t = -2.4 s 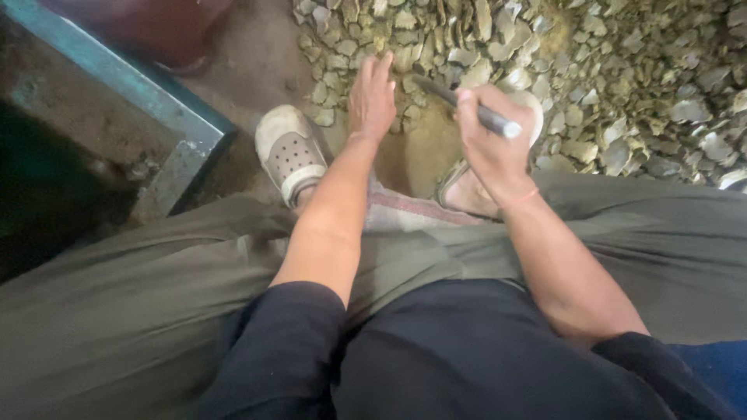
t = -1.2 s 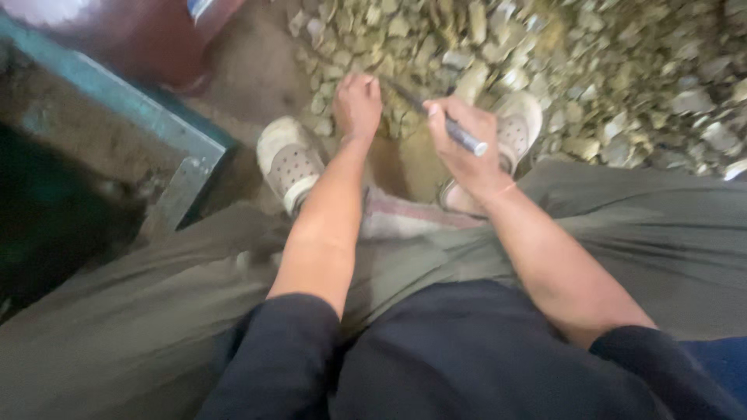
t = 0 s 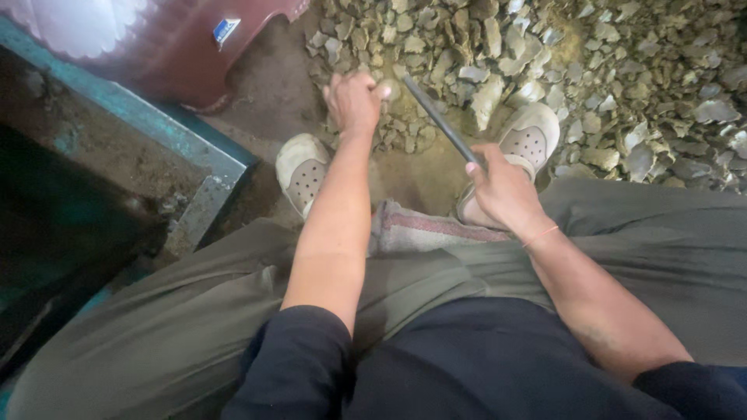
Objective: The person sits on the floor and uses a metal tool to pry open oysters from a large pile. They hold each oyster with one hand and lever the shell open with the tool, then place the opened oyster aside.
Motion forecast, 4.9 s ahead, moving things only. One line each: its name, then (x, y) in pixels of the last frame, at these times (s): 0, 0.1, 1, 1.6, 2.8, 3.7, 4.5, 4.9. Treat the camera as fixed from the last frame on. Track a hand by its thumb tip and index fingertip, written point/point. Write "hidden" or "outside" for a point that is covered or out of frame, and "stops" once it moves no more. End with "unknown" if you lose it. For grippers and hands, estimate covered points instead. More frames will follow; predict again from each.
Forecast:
metal rod tool: (444, 125) (434, 119) (427, 90) (423, 105) (506, 99) (430, 107) (540, 98) (527, 109)
small oyster shell: hidden hidden hidden hidden (439, 74) (380, 87) hidden hidden
left hand: (385, 91)/(375, 88) (381, 85)/(370, 86) (388, 90)/(377, 81) (385, 86)/(376, 81) (441, 80)/(434, 76) (379, 90)/(373, 94) (463, 82)/(465, 69) (456, 88)/(463, 55)
right hand: (468, 167)/(472, 145) (464, 170)/(465, 143) (455, 154)/(453, 120) (457, 154)/(452, 120) (542, 145)/(540, 114) (466, 157)/(457, 126) (569, 141)/(565, 117) (560, 152)/(558, 128)

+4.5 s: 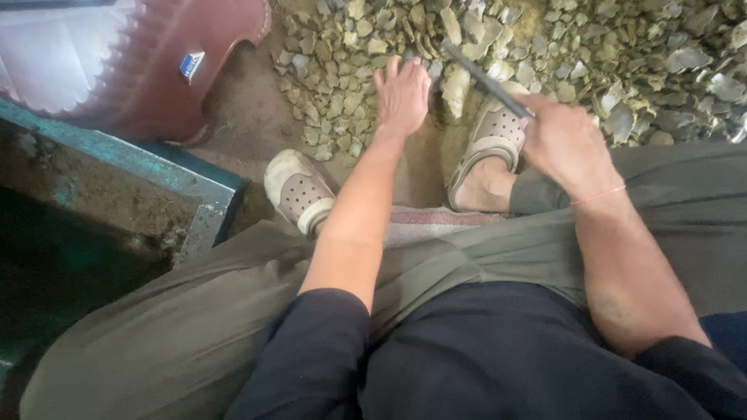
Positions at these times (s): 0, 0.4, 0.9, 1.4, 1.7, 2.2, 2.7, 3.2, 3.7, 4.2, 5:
metal rod tool: (490, 84) (483, 97) (486, 92) (437, 115) (413, 114) (382, 91) (392, 106) (404, 99) (455, 90) (519, 50) (431, 71)
small oyster shell: hidden hidden hidden (358, 71) (350, 74) (350, 76) (347, 79) (347, 50) hidden hidden hidden
small oyster shell: hidden hidden hidden hidden hidden hidden hidden hidden hidden outside (375, 36)
left hand: (425, 82)/(425, 69) (421, 88)/(420, 56) (415, 101)/(412, 81) (357, 82)/(355, 76) (358, 98)/(334, 77) (361, 95)/(336, 75) (358, 91)/(338, 70) (351, 63)/(338, 33) (406, 7)/outside outside (386, 57)/(363, 33)
right hand: (525, 121)/(518, 99) (521, 133)/(516, 111) (526, 129)/(518, 102) (476, 146)/(468, 126) (452, 155)/(439, 127) (429, 143)/(419, 118) (429, 141)/(417, 118) (443, 137)/(431, 113) (496, 120)/(482, 102) (548, 104)/(544, 71) (466, 127)/(457, 95)

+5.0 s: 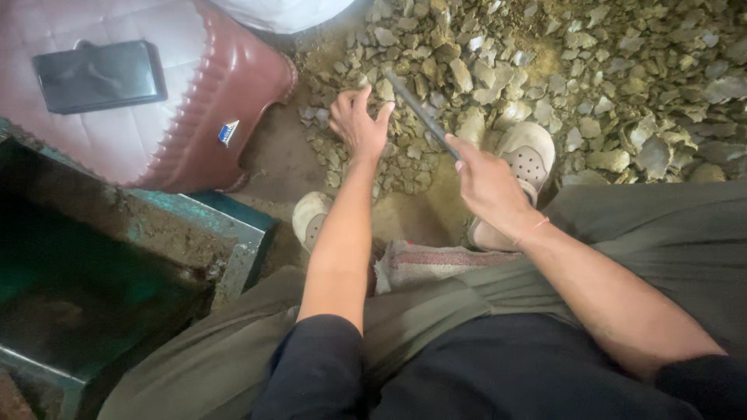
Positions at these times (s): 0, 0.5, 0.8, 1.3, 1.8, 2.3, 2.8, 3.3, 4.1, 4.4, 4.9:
metal rod tool: (426, 119) (426, 124) (422, 123) (446, 95) (431, 87) (402, 96) (401, 104) (415, 89) outside outside outside
left hand: (392, 108)/(371, 89) (388, 104)/(378, 94) (372, 91)/(370, 81) (393, 57)/(397, 30) (372, 65)/(367, 51) (371, 77)/(355, 48) (366, 83)/(346, 47) (353, 69)/(342, 41) (469, 70)/(464, 45) (474, 105)/(464, 96) (467, 80)/(467, 49)
right hand: (462, 166)/(452, 138) (460, 168)/(451, 145) (459, 167)/(452, 146) (467, 146)/(464, 120) (453, 128)/(451, 105) (435, 144)/(430, 118) (434, 146)/(426, 124) (460, 145)/(449, 103) outside outside unknown

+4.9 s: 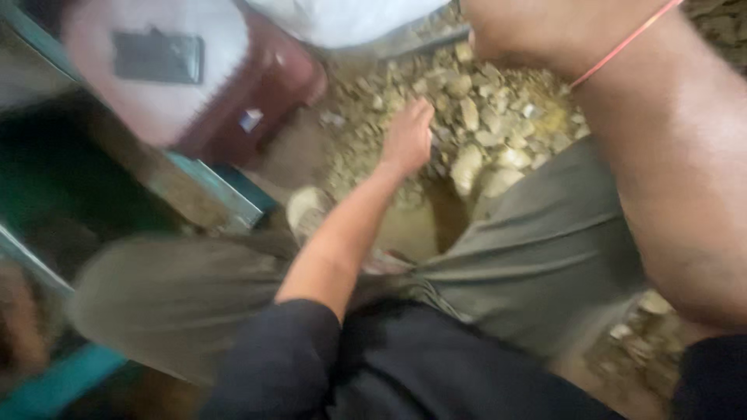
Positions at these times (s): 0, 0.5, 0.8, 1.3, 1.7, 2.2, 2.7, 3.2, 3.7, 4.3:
metal rod tool: (472, 22) (425, 38) (443, 62) (379, 65) (361, 107) (368, 130) (373, 109) (391, 124) (406, 124) (388, 109)
long oyster shell: hidden hidden hidden hidden hidden hidden hidden hidden (403, 59) (370, 80)
left hand: (425, 125)/(429, 101) (418, 109)/(414, 95) (414, 117)/(410, 113) (365, 114)/(347, 97) (362, 113)/(350, 95) (355, 100)/(350, 83) (364, 108)/(359, 97) (363, 82)/(363, 72) (388, 68)/(385, 66) (380, 93)/(362, 86)

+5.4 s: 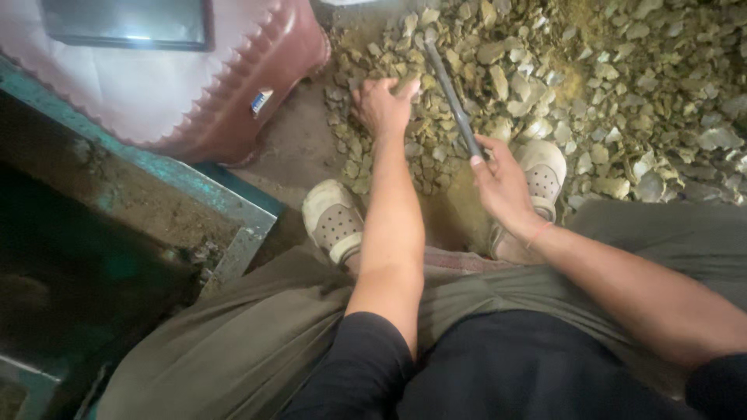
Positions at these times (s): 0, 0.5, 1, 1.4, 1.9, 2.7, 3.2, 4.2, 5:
metal rod tool: (455, 105) (452, 109) (449, 112) (447, 102) (449, 112) (445, 128) (451, 112) (526, 91) (455, 131)
long oyster shell: (407, 86) (404, 81) (398, 79) (385, 95) hidden hidden hidden hidden hidden
small oyster shell: hidden hidden hidden hidden hidden hidden hidden (442, 68) (413, 88)
left hand: (414, 90)/(395, 81) (403, 98)/(391, 79) (390, 92)/(387, 83) (392, 93)/(386, 92) (411, 103)/(398, 89) (400, 98)/(393, 91) (397, 95)/(398, 88) (458, 81)/(443, 60) (414, 104)/(403, 85)
right hand: (474, 161)/(477, 141) (474, 158)/(476, 130) (477, 163)/(473, 139) (478, 157)/(476, 134) (478, 154)/(476, 135) (472, 169)/(471, 151) (483, 165)/(481, 145) (529, 148)/(531, 127) (476, 169)/(475, 144)

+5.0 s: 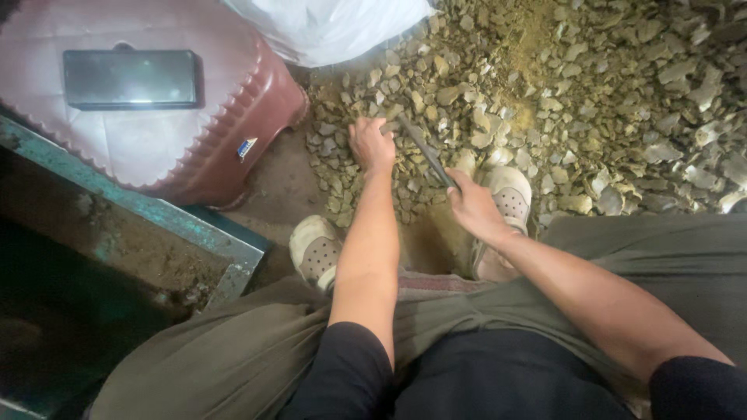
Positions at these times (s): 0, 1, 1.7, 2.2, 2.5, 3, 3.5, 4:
metal rod tool: (428, 154) (435, 139) (427, 134) (442, 129) (456, 134) (466, 143) (498, 111) (527, 82)
left hand: (393, 133)/(382, 117) (393, 126)/(387, 126) (393, 127)/(385, 134) (395, 122)/(397, 115) (434, 130)/(437, 112) (418, 126)/(413, 121) (385, 149)/(370, 139) (437, 129)/(424, 110)
right hand: (450, 186)/(449, 164) (456, 190)/(456, 170) (451, 174)/(448, 158) (465, 175)/(465, 158) (479, 170)/(478, 157) (492, 167)/(496, 149) unknown

